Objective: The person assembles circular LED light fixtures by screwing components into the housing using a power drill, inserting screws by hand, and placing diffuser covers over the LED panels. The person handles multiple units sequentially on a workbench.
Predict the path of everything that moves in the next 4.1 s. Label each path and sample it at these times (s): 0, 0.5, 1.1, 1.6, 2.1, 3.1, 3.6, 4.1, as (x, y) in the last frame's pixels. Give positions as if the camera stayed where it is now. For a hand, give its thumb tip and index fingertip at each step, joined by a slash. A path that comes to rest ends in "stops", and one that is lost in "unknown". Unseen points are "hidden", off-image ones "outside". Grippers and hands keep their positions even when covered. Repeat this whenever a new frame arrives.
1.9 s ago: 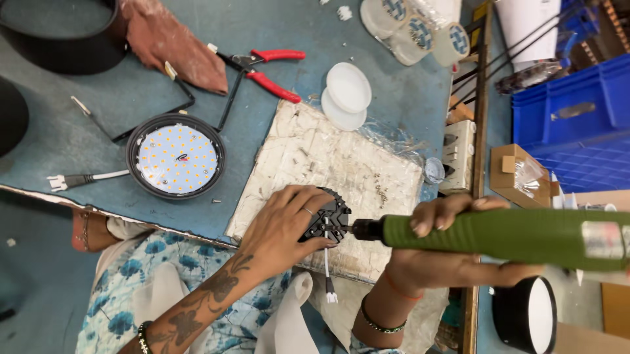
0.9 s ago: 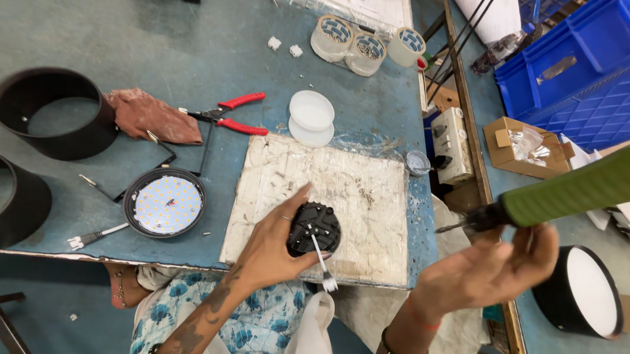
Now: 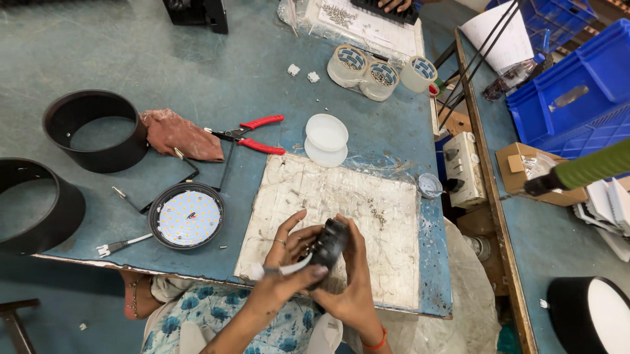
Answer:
round black LED module: (327, 251) (333, 261) (334, 260) (313, 256) (307, 243) hidden hidden hidden
reddish-brown cloth: (181, 136) (181, 136) (181, 136) (181, 136) (181, 136) (230, 134) hidden hidden
left hand: (322, 271)/(305, 213) (329, 293)/(316, 229) (302, 298)/(297, 259) (264, 279)/(242, 245) (256, 236)/(245, 216) (38, 221)/(75, 196) (34, 220)/(91, 201) (79, 209)/(117, 180)
right hand: (306, 289)/(348, 218) (315, 291)/(359, 233) (327, 295)/(362, 226) (306, 294)/(340, 221) (321, 233)/(326, 194) (246, 121)/(247, 99) unknown

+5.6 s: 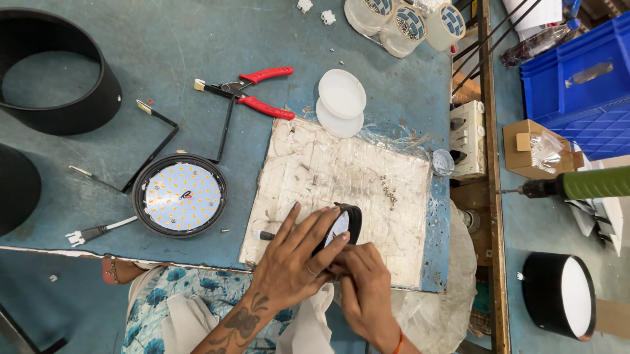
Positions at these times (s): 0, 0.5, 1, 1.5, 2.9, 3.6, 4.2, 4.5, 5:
round black LED module: (339, 229) (336, 239) (324, 228) (324, 226) (328, 230) (338, 221) (350, 196) stops
round black LED module: (180, 196) (180, 196) (180, 196) (180, 196) (180, 196) (180, 196) (180, 196) (187, 195) (269, 250)
reddish-brown cloth: hidden (388, 242) (353, 217) (320, 234) (345, 220) (411, 266) (359, 268) (321, 282) (329, 232)
left hand: (335, 276)/(344, 232) (327, 271)/(335, 233) (327, 259)/(304, 192) (319, 261)/(308, 197) (329, 259)/(309, 197) (347, 250)/(325, 193) (214, 218)/(124, 161) (222, 224)/(138, 161) (279, 279)/(253, 217)
right hand: (344, 276)/(335, 262) (406, 243)/(406, 227) (361, 226)/(358, 209) (331, 248)/(312, 238) (343, 213)/(352, 208) (423, 243)/(420, 234) (372, 263)/(365, 239) (335, 276)/(321, 250) (341, 236)/(340, 207)

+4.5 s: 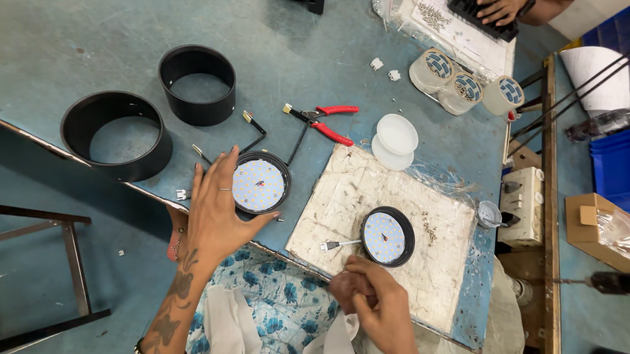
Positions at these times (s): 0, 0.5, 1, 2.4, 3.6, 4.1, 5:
round black LED module: (259, 183) (310, 243) (333, 246) (330, 250) (318, 242) (317, 245) (314, 246)
reddish-brown cloth: (348, 288) (366, 236) (351, 239) hidden (332, 254) (374, 238) (315, 221)
left hand: (276, 216)/(235, 149) (312, 274)/(305, 209) (330, 275)/(359, 228) (325, 277)/(351, 213) (312, 279)/(318, 221) (310, 293)/(297, 187) (316, 274)/(302, 195)
right hand: (361, 294)/(353, 265) (375, 251)/(378, 223) (347, 257)/(343, 232) (356, 258)/(346, 236) (353, 251)/(344, 231) (391, 247)/(380, 239) (318, 226)/(319, 212)

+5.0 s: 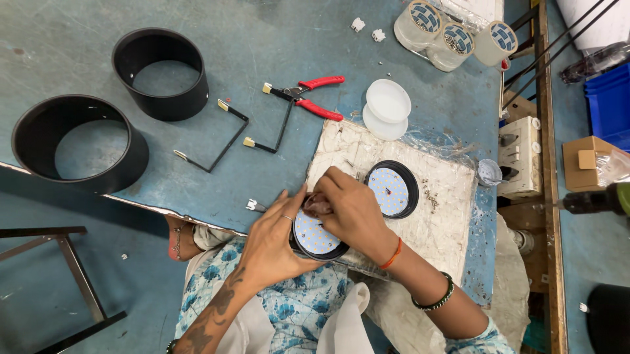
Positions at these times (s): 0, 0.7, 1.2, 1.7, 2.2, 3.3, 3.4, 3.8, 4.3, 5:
round black LED module: (319, 231) (324, 225) (326, 224) (325, 224) (324, 224) (325, 224) (325, 225) (325, 224) (320, 221) (328, 220)
reddish-brown cloth: (317, 205) (350, 210) (361, 193) (361, 216) (374, 220) (376, 227) (383, 228) (378, 229) (318, 199) (368, 196)
left hand: (325, 258)/(300, 180) (333, 252)/(309, 191) (333, 253)/(308, 189) (331, 256)/(308, 190) (329, 259)/(307, 191) (331, 258)/(308, 190) (331, 258)/(308, 191) (331, 257)/(308, 190) (336, 246)/(304, 183) (326, 250)/(324, 191)
right hand: (320, 209)/(320, 195) (346, 207)/(356, 197) (372, 202)/(378, 186) (381, 230)/(371, 218) (371, 224)/(392, 206) (371, 232)/(380, 225) (379, 233)/(392, 223) (374, 235)/(388, 225) (324, 209)/(314, 198) (369, 206)/(367, 191)

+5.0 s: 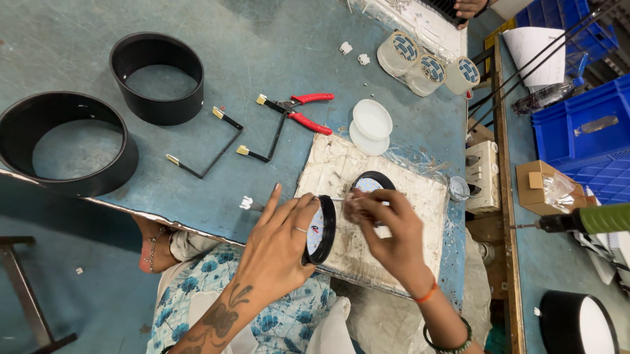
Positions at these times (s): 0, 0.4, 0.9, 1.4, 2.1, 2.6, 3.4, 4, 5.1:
round black LED module: (318, 229) (328, 233) (323, 231) (323, 239) (304, 240) (306, 236) (307, 235) (309, 232) (301, 221)
reddish-brown cloth: (355, 206) (351, 210) (345, 215) (355, 216) (368, 218) (317, 217) (325, 220) (327, 190) (295, 147)
left hand: (314, 259)/(316, 201) (320, 258)/(336, 196) (312, 262)/(329, 204) (313, 276)/(337, 220) (297, 270)/(284, 209) (311, 268)/(281, 193) (310, 269)/(282, 197) (314, 263)/(288, 198) (305, 251)/(280, 195)
right hand: (356, 216)/(356, 202) (337, 236)/(333, 217) (346, 231)/(345, 220) (328, 260)/(326, 244) (388, 221)/(370, 216) (328, 230)/(323, 213) (345, 237)/(326, 223) (341, 208)/(326, 190) (354, 130)/(373, 87)

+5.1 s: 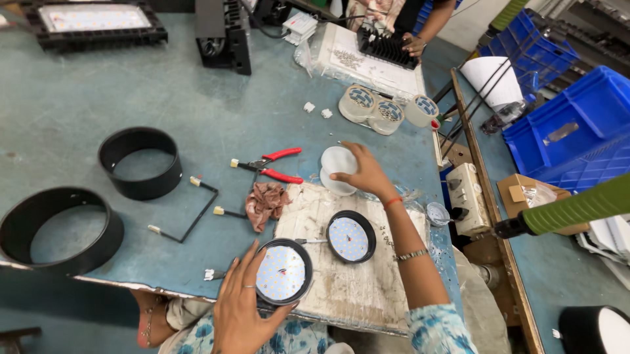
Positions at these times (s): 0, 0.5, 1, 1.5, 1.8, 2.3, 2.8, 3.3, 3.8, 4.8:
round black LED module: (282, 272) (255, 265) (250, 256) stops
white diffuser disc: (339, 163) (383, 186) (359, 229) (321, 207) (327, 214) (342, 232) (351, 257) (350, 257) (350, 259) (347, 264)
left hand: (292, 303)/(259, 249) (259, 300)/(236, 247) (340, 249)/(327, 211) (304, 220)/(293, 199) (308, 225)/(304, 206) (332, 252)/(310, 223) (344, 278)/(329, 236) (339, 286)/(329, 237) (341, 287)/(328, 242) (335, 266)/(338, 244)
right hand: (325, 177)/(336, 137) (391, 193)/(373, 168) (379, 202)/(346, 217) (356, 223)/(358, 212) (357, 244)/(357, 240) (365, 248)/(357, 212) (370, 281)/(368, 241) (369, 280)/(371, 242) (368, 282)/(371, 244) (357, 278)/(363, 248)

